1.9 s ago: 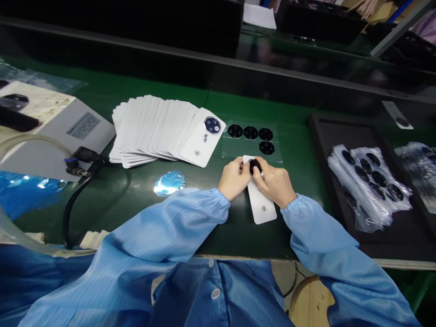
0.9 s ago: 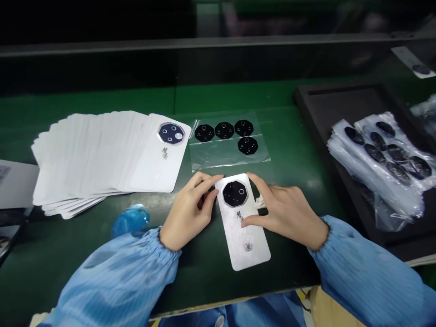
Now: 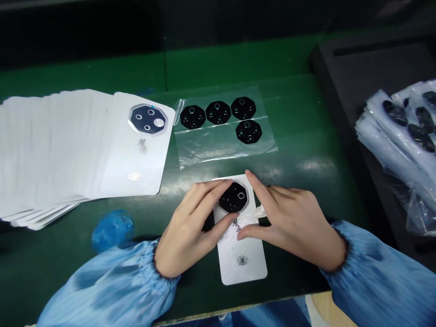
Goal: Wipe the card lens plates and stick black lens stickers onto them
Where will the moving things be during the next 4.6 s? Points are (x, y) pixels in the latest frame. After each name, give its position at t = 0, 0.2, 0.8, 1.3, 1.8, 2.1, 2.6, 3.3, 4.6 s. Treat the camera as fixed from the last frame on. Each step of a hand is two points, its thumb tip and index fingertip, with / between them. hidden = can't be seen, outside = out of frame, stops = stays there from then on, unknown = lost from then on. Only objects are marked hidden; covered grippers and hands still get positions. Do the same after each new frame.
white phone back card: (239, 230) (239, 229) (241, 227) (241, 227) (242, 227) (241, 227) (240, 223) (249, 232) (265, 235)
black octagonal lens sticker: (233, 197) (233, 196) (235, 196) (237, 196) (240, 196) (240, 195) (239, 191) (255, 210) (260, 227)
small white wiping cloth: (260, 212) (260, 211) (261, 212) (262, 213) (264, 210) (265, 209) (264, 210) hidden (272, 204)
left hand: (232, 212)/(234, 181) (232, 212)/(233, 182) (232, 212)/(236, 184) (235, 212)/(236, 181) (236, 207)/(240, 180) (235, 208)/(238, 183) (237, 213)/(238, 182) (246, 214)/(257, 173) (270, 214)/(263, 173)
right hand: (238, 232)/(249, 172) (238, 231)/(249, 172) (239, 229)/(248, 173) (238, 230)/(246, 173) (240, 229)/(249, 172) (241, 225)/(256, 168) (243, 221)/(253, 170) (247, 231)/(251, 175) (262, 221)/(249, 178)

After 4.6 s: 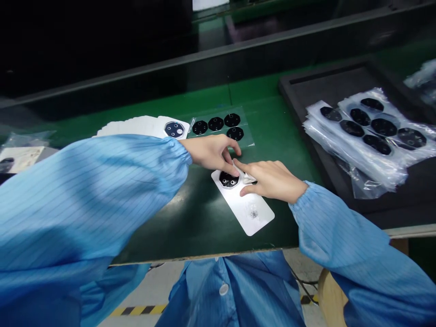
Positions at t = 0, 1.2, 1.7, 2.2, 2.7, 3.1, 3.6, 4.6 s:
left hand: (239, 176)/(241, 157) (235, 176)/(233, 162) (234, 184)/(228, 175) (232, 184)/(226, 177) (235, 181)/(224, 177) (234, 178)/(224, 176) (236, 182)/(231, 174) (233, 186)/(229, 164)

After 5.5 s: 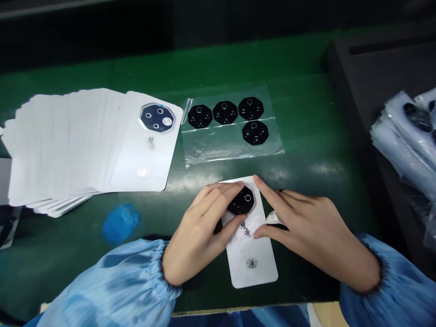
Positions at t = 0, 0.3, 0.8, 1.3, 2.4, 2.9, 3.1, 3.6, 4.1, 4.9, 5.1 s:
right hand: (257, 226)/(257, 179) (255, 226)/(257, 178) (257, 228)/(256, 180) (258, 226)/(255, 180) (256, 224)/(256, 179) (258, 224)/(249, 192) (259, 224)/(250, 191) (257, 218)/(262, 180) stops

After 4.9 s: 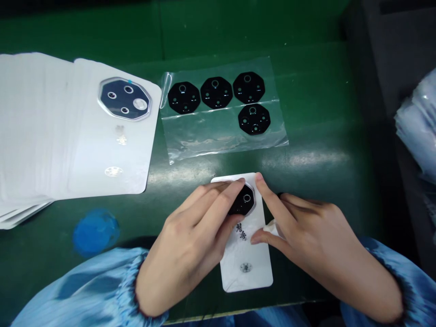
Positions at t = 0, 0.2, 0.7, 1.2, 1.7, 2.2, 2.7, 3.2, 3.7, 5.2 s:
white phone back card: (242, 232) (242, 232) (242, 233) (239, 234) (236, 236) (231, 250) (218, 258) (216, 260) (216, 255) (213, 275)
black octagonal lens sticker: (238, 199) (238, 199) (238, 199) (237, 199) (237, 198) (230, 207) (230, 211) (229, 212) (229, 220) (224, 243)
small white wiping cloth: (271, 227) (271, 227) (271, 228) (274, 222) (277, 216) (281, 209) (289, 216) (288, 215) (286, 218) (275, 229)
left hand: (235, 214)/(246, 181) (236, 215)/(245, 179) (233, 213)/(242, 178) (237, 223)/(236, 176) (236, 237)/(224, 178) (224, 237)/(205, 176) (210, 217)/(220, 203) (206, 216)/(216, 203) (208, 222)/(215, 217) (215, 226)/(206, 243)
right hand: (257, 227)/(261, 176) (257, 228)/(259, 177) (253, 223)/(261, 177) (265, 231)/(232, 209) (254, 229)/(226, 207) (241, 212)/(245, 213) (248, 216)/(250, 229) (249, 216)/(248, 227) (246, 222)/(257, 235) (236, 226)/(268, 251)

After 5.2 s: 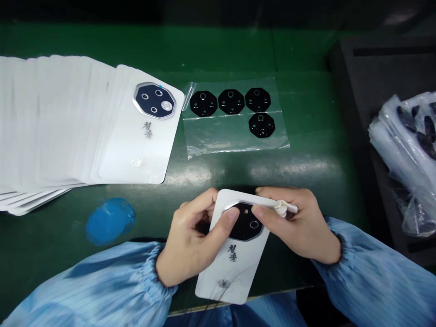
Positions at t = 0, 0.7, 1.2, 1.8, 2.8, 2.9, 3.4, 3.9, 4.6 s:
white phone back card: (236, 246) (244, 240) (245, 241) (256, 237) (266, 238) (265, 238) (265, 242) hidden hidden
black octagonal lens sticker: (243, 222) (250, 210) (252, 209) (260, 208) (270, 209) (270, 208) (270, 210) hidden hidden
small white wiping cloth: (285, 208) (292, 195) (293, 195) (295, 197) (296, 198) (296, 199) (295, 202) (284, 216) (294, 209)
left hand: (234, 209)/(227, 222) (219, 206)/(239, 200) (228, 215)/(241, 192) (229, 214)/(242, 192) (231, 215)/(242, 196) (230, 214)/(241, 197) (233, 214)/(239, 199) (237, 208)/(228, 223) (237, 214)/(230, 227)
right hand: (253, 208)/(280, 225) (260, 196)/(275, 217) (263, 195)/(280, 217) (267, 192)/(273, 215) (259, 201)/(286, 218) (260, 198)/(285, 217) (262, 197)/(276, 218) (251, 213)/(273, 232) (255, 207)/(271, 226)

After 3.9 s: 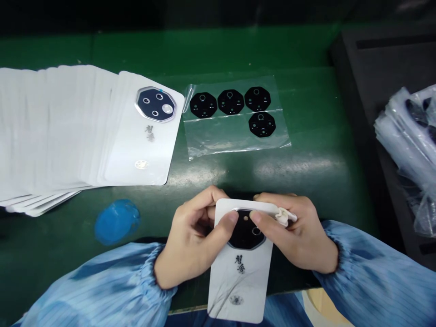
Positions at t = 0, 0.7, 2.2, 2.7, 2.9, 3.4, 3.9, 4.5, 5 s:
white phone back card: (242, 259) (234, 245) (236, 247) (237, 248) (233, 234) (237, 124) outside outside outside
black octagonal lens sticker: (245, 228) (252, 220) (259, 221) (255, 213) (244, 197) (240, 76) outside outside outside
small white wiping cloth: (285, 216) (295, 210) (291, 204) (303, 198) (301, 201) (316, 184) (278, 178) (290, 168) (305, 140)
left hand: (237, 209)/(229, 223) (237, 214)/(231, 227) (247, 234)/(245, 238) (243, 223)/(247, 227) (241, 211)/(242, 203) (256, 66)/(249, 62) outside (354, 124)/(352, 105) (131, 133)/(111, 115)
right hand: (251, 213)/(274, 233) (255, 207)/(272, 227) (257, 208)/(262, 226) (268, 191)/(287, 216) (264, 198)/(274, 214) (289, 167)/(274, 175) (268, 172)/(260, 173) (275, 158)/(270, 156) (310, 135)/(303, 127)

